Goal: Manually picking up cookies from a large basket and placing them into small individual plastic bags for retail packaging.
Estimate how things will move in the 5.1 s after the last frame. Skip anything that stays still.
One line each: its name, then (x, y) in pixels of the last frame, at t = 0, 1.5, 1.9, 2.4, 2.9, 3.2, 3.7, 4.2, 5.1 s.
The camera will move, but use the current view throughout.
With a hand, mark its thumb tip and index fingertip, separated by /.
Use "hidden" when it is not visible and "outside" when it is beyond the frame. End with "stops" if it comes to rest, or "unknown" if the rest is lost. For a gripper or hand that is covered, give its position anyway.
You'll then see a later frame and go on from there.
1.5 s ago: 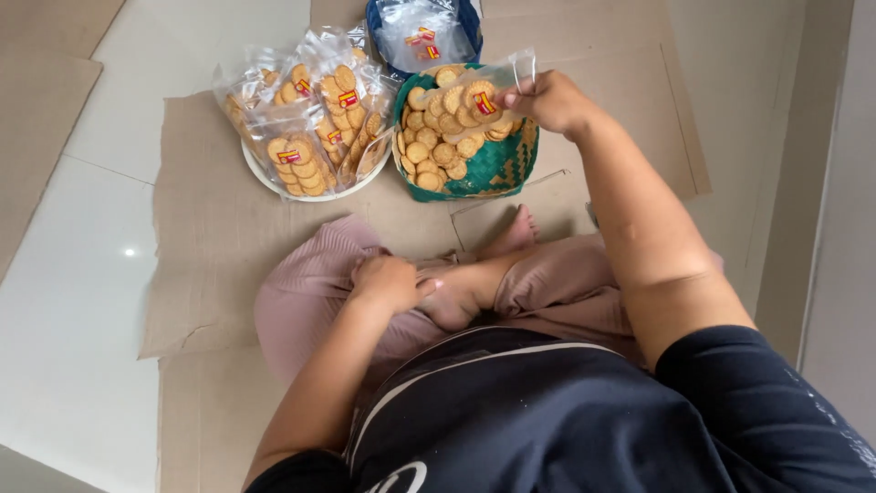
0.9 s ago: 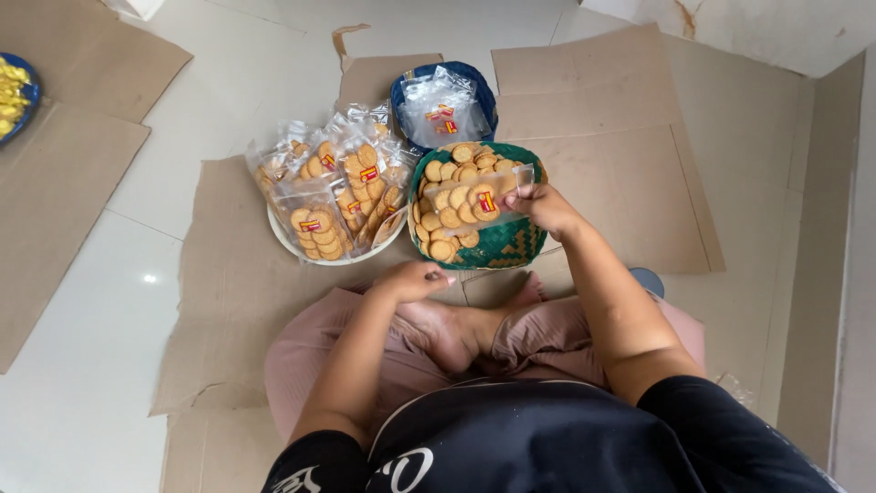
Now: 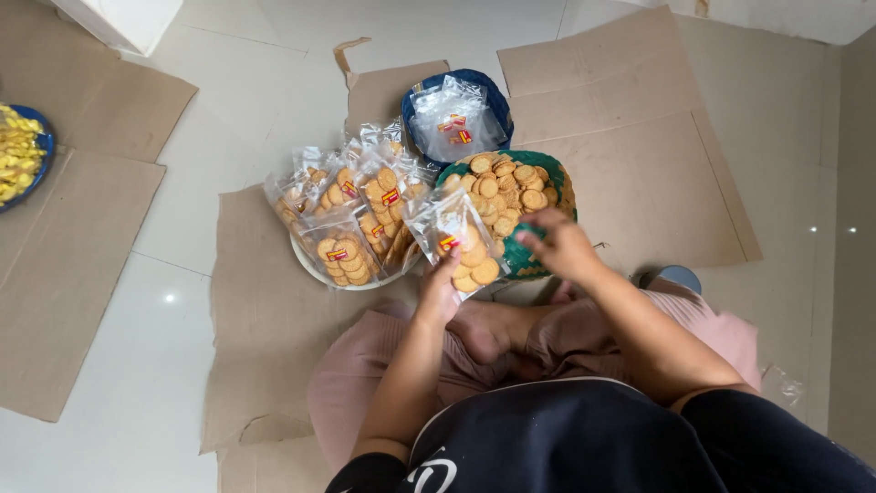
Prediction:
clear labeled bag of cookies: (456, 246) (456, 246) (472, 251) (469, 255) (462, 252) (475, 256) (491, 269) (494, 275) (491, 284)
round golden cookie: hidden hidden (540, 212) (530, 198) (530, 185) (536, 185) (511, 209) (509, 244) (491, 263)
left hand: (458, 250)/(462, 237) (454, 251)/(454, 241) (473, 257)/(470, 245) (469, 263)/(463, 245) (466, 263)/(459, 243) (476, 268)/(473, 243) (492, 282)/(493, 253) (495, 284)/(497, 258) (498, 288)/(496, 265)
right hand: (521, 239)/(519, 224) (518, 234)/(512, 219) (521, 228)/(523, 224) (538, 194)/(535, 188) (539, 189)/(539, 183) (547, 182)/(545, 181) (513, 210)/(519, 190) (512, 244)/(513, 233) (499, 266)/(487, 253)

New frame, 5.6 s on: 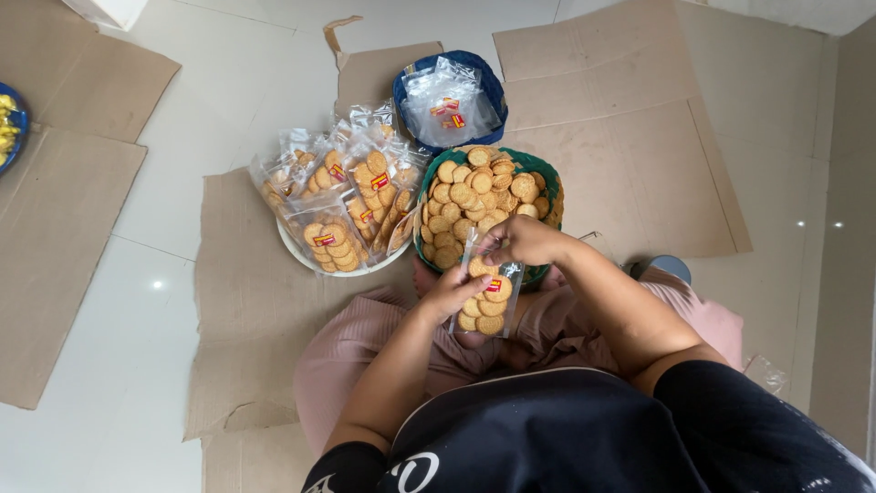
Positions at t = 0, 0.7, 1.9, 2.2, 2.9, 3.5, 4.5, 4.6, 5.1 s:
clear labeled bag of cookies: (486, 286) (478, 289) (463, 273) (461, 271) (462, 272) (474, 280) (474, 287) stops
round golden cookie: (482, 267) (471, 270) (449, 254) (447, 252) (449, 253) (465, 263) (469, 272) stops
round golden cookie: hidden hidden (527, 199) (528, 199) (549, 181) (521, 202) (490, 257) (490, 260) (495, 263)
left hand: (490, 280)/(495, 264) (488, 278)/(485, 256) (466, 256)/(464, 250) (463, 252)/(459, 248) (459, 258)/(457, 254) (474, 273)/(476, 250) (481, 283)/(479, 264) (481, 285)/(478, 268) (485, 291)/(481, 273)
right hand: (489, 267)/(482, 256) (486, 268)/(484, 253) (514, 232)/(519, 217) (518, 230)/(517, 219) (551, 183)/(554, 176) (526, 203)/(524, 187) (496, 248)/(491, 244) (493, 263)/(492, 249) (492, 270)/(494, 260)

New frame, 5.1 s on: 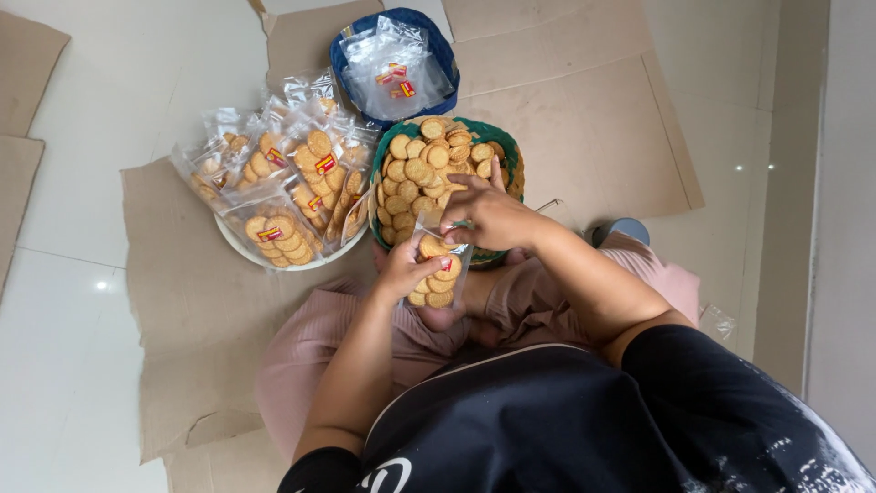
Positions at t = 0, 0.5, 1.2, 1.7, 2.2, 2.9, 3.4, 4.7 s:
clear labeled bag of cookies: (438, 264) (437, 261) (437, 265) (436, 266) (437, 269) (437, 283) (441, 264) (441, 278)
round golden cookie: (451, 236) (456, 239) (458, 247) (451, 244) hidden hidden (454, 250) (459, 269)
left hand: (445, 264)/(440, 245) (446, 263)/(442, 237) (447, 256)/(445, 232) (442, 255)/(443, 230) (446, 251)/(445, 233) (443, 257)/(444, 244) (449, 278)/(439, 231) (453, 289)/(453, 261)
right hand: (448, 244)/(450, 232) (451, 241)/(446, 232) (456, 238)/(458, 232) (451, 246)/(452, 231) (451, 258)/(443, 244) (457, 268)/(442, 252) (458, 247)/(456, 238) (451, 255)/(447, 249)

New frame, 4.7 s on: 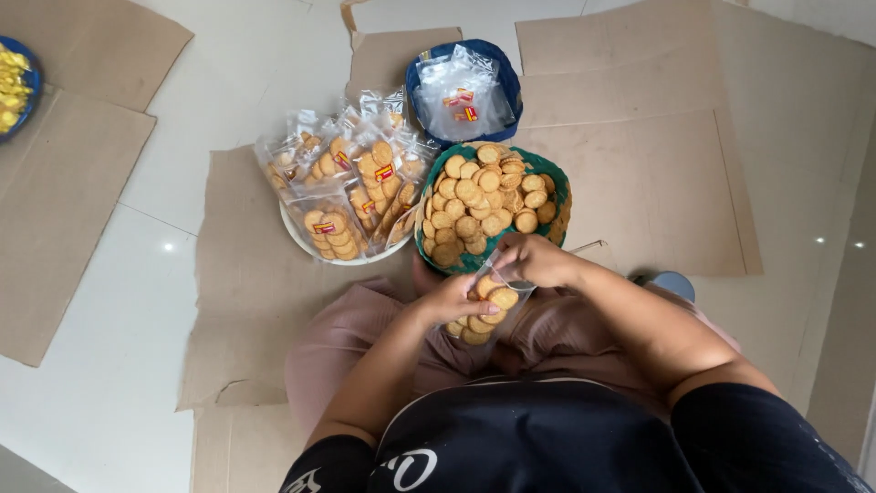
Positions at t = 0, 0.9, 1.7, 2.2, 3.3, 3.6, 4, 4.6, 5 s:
clear labeled bag of cookies: (485, 303) (472, 287) (485, 290) (486, 280) (491, 288) (483, 291) (475, 294) (474, 290) (480, 299)
left hand: (495, 315)/(499, 289) (484, 272)/(482, 264) (469, 251)/(477, 257) (459, 240)/(459, 248) (475, 247)/(472, 241) (477, 253)/(478, 245) (468, 251)/(470, 244) (464, 249)/(465, 243) (472, 252)/(469, 250)
right hand: (499, 282)/(496, 275) (484, 272)/(486, 262) (479, 248)/(480, 251) (492, 232)/(491, 239) (494, 234)/(496, 245) (478, 261)/(504, 226) (506, 332)/(504, 326) (539, 214)/(579, 191) (468, 260)/(476, 260)

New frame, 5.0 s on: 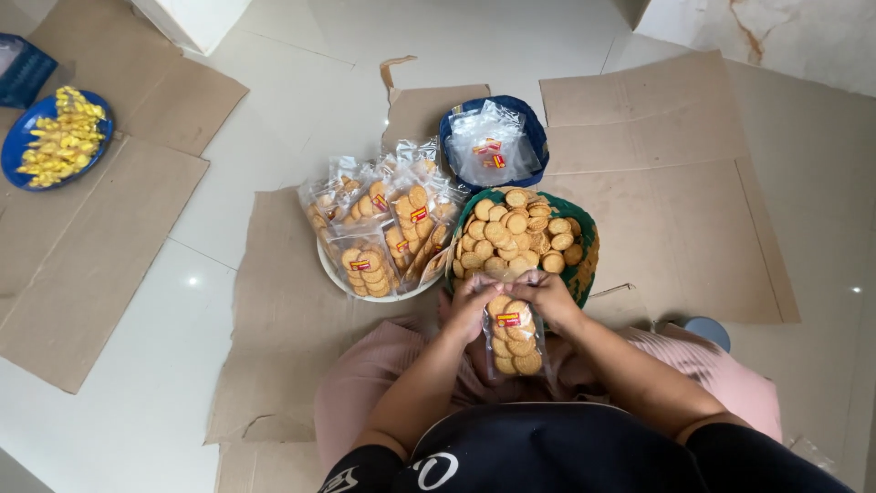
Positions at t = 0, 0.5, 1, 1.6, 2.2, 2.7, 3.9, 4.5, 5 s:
clear labeled bag of cookies: (513, 330) (521, 314) (525, 317) (521, 315) (525, 312) (527, 316) (538, 330) (543, 340) (542, 329)
left hand: (505, 282)/(501, 280) (495, 279)/(493, 282) (506, 284)/(502, 286) (501, 282)/(501, 282) (496, 283)/(501, 274) (502, 290)/(509, 282) (515, 292)/(513, 293) (518, 296)/(519, 294) (508, 292)/(507, 300)
right hand: (501, 290)/(509, 290) (519, 270)/(524, 276) (514, 278)/(520, 278) (505, 285)/(512, 282) (519, 274)/(520, 278) (512, 276)/(519, 282) (512, 287)/(524, 287) (511, 295)/(521, 290) (527, 279)/(532, 285)

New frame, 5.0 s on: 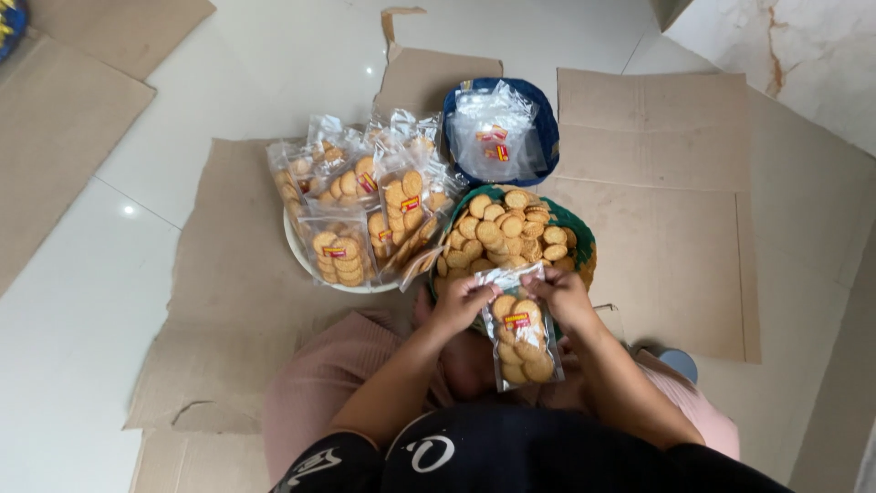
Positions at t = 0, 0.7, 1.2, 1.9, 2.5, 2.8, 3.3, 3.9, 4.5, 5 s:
clear labeled bag of cookies: (520, 329) (524, 321) (524, 322) (522, 324) (585, 254) (502, 207) (410, 193) (420, 235) stops
left hand: (497, 289)/(493, 297) (491, 285)/(490, 293) (497, 284)/(498, 284) (511, 279)/(509, 284) (533, 331)/(538, 332) (559, 377)/(567, 374) (558, 378)/(568, 380) (551, 363)/(562, 372) (557, 372)/(565, 370) (550, 371)/(558, 368)
right hand: (520, 279)/(523, 286) (530, 264)/(527, 279) (521, 272)/(524, 278) (539, 255)/(536, 267) (631, 242)/(624, 238) (564, 164)/(562, 170) (458, 152)/(463, 149) (487, 169)/(498, 136) (488, 168)/(513, 165) (502, 163)/(507, 159)

